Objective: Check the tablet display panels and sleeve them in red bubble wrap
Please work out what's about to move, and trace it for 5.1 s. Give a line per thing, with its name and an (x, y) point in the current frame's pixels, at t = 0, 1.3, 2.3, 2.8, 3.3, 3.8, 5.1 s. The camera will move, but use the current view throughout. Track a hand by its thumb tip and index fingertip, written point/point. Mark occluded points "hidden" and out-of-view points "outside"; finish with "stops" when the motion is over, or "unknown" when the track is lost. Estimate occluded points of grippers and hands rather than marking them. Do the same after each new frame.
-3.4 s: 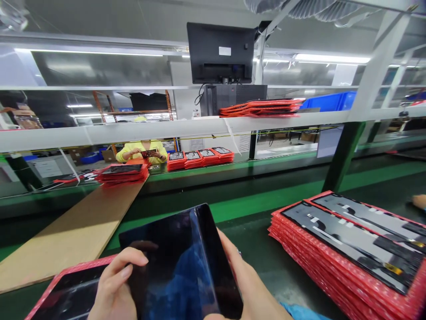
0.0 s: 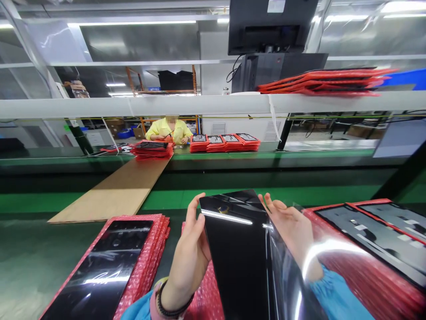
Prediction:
black tablet display panel with clear film: (246, 267) (221, 287) (214, 285) (216, 280) (123, 291) (111, 257) (111, 257)
red bubble wrap sleeve: (208, 293) (208, 293) (208, 293) (222, 288) (126, 297) (112, 255) (112, 255)
black tablet display panel with clear film: hidden hidden hidden hidden (209, 279) (209, 279) (217, 254)
left hand: (201, 209)/(200, 193) (175, 234)/(178, 224) (185, 261)/(185, 264) (195, 248)/(194, 251) (123, 244)/(129, 229) (100, 242)/(99, 228) (177, 214)/(192, 209)
right hand: (279, 210)/(291, 213) (232, 222)/(231, 211) (253, 228)/(249, 225) (236, 280)/(226, 268) (239, 269)/(231, 265) (240, 275)/(235, 269) (259, 274)/(241, 220)

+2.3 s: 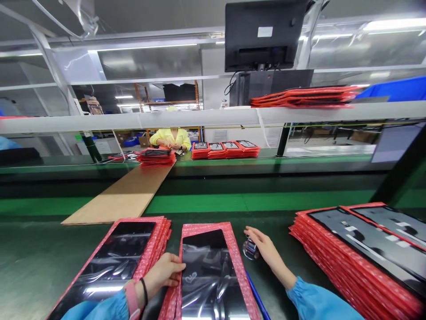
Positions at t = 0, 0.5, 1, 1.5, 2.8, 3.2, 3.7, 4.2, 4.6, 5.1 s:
black tablet display panel with clear film: (210, 280) (210, 272) (129, 274) (124, 240) stops
red bubble wrap sleeve: (212, 276) (212, 269) (135, 273) (127, 233) stops
black tablet display panel with clear film: hidden hidden (207, 276) (207, 276) (211, 247) (208, 237) (200, 228) (199, 228) (204, 231) (207, 231)
left hand: (185, 260)/(184, 264) (194, 246)/(192, 249) (129, 239)/(135, 227) (109, 238)/(108, 227) (177, 210)/(190, 208) (189, 209)/(178, 184) (180, 210)/(167, 190) (184, 213)/(162, 192) (191, 215)/(172, 193) (188, 212)/(178, 190)
right hand: (249, 229)/(245, 227) (232, 277)/(222, 266) (234, 266)/(227, 263) (235, 273)/(231, 268) (244, 260)/(233, 218) (250, 255)/(234, 203) (240, 258)/(224, 207) (236, 233)/(229, 208) (234, 223)/(223, 213) (240, 227)/(227, 207)

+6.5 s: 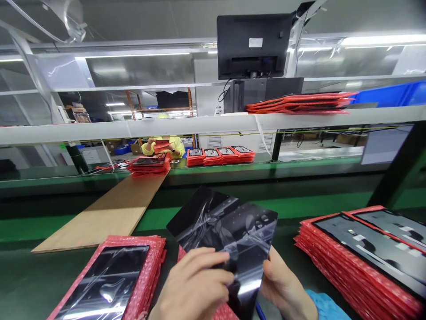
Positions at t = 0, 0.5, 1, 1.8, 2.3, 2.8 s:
black tablet display panel with clear film: (225, 244) (244, 237) (205, 234) (189, 249) (188, 252) (203, 260)
left hand: (220, 284)/(237, 289) (189, 224)/(187, 232) (152, 223)/(158, 218) (138, 224)/(137, 224) (146, 227)/(141, 228) (156, 228)/(163, 240)
right hand: (264, 266)/(240, 234) (294, 286)/(251, 229) outside/(223, 242) (246, 290)/(229, 276) (249, 283)/(248, 299) (242, 267)/(226, 267)

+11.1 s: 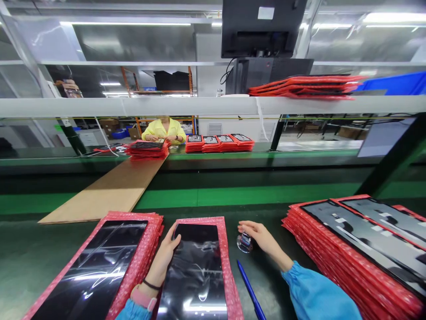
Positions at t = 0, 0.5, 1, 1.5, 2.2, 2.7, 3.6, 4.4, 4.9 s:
black tablet display panel with clear film: (196, 276) (196, 272) (191, 270) (90, 284) (102, 246) stops
red bubble wrap sleeve: (200, 271) (200, 271) (193, 266) (100, 287) (104, 243) stops
black tablet display panel with clear film: hidden hidden hidden (197, 275) (197, 275) (200, 281) (201, 241) (201, 225) (203, 227)
left hand: (180, 229)/(180, 221) (171, 254)/(171, 248) (183, 260)/(184, 252) (90, 260)/(99, 243) (155, 278)/(158, 262) (169, 288)/(171, 270) (173, 214)/(169, 192) (179, 215)/(162, 195) (180, 210)/(171, 189)
right hand: (241, 224)/(238, 224) (239, 250)/(233, 248) unknown

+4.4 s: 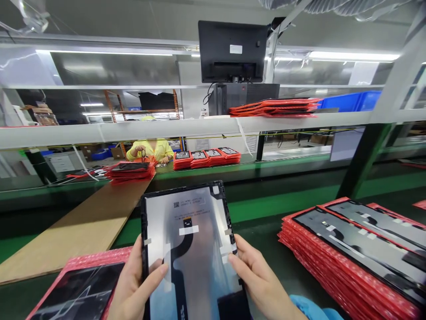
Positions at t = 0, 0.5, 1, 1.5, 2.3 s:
black tablet display panel with clear film: (192, 262) (194, 267) (182, 256) (204, 259) (224, 245)
left hand: (165, 256)/(145, 229) (165, 250)/(155, 221) (165, 247)/(164, 252) (193, 280)/(214, 262) unknown
right hand: (227, 254)/(214, 238) (234, 257)/(217, 238) (246, 239)/(240, 224) (246, 238)/(224, 241) (279, 279)/(261, 262)

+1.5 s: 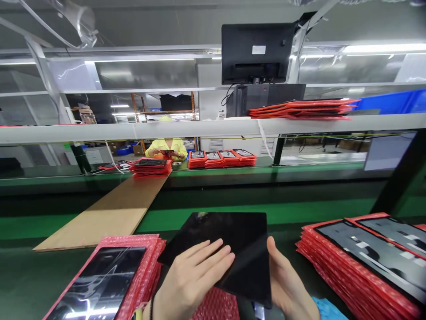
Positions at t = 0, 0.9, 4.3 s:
black tablet display panel with clear film: (223, 253) (245, 242) (205, 264)
right hand: (267, 239)/(243, 240) (304, 281)/(284, 264) (234, 318)/(238, 240)

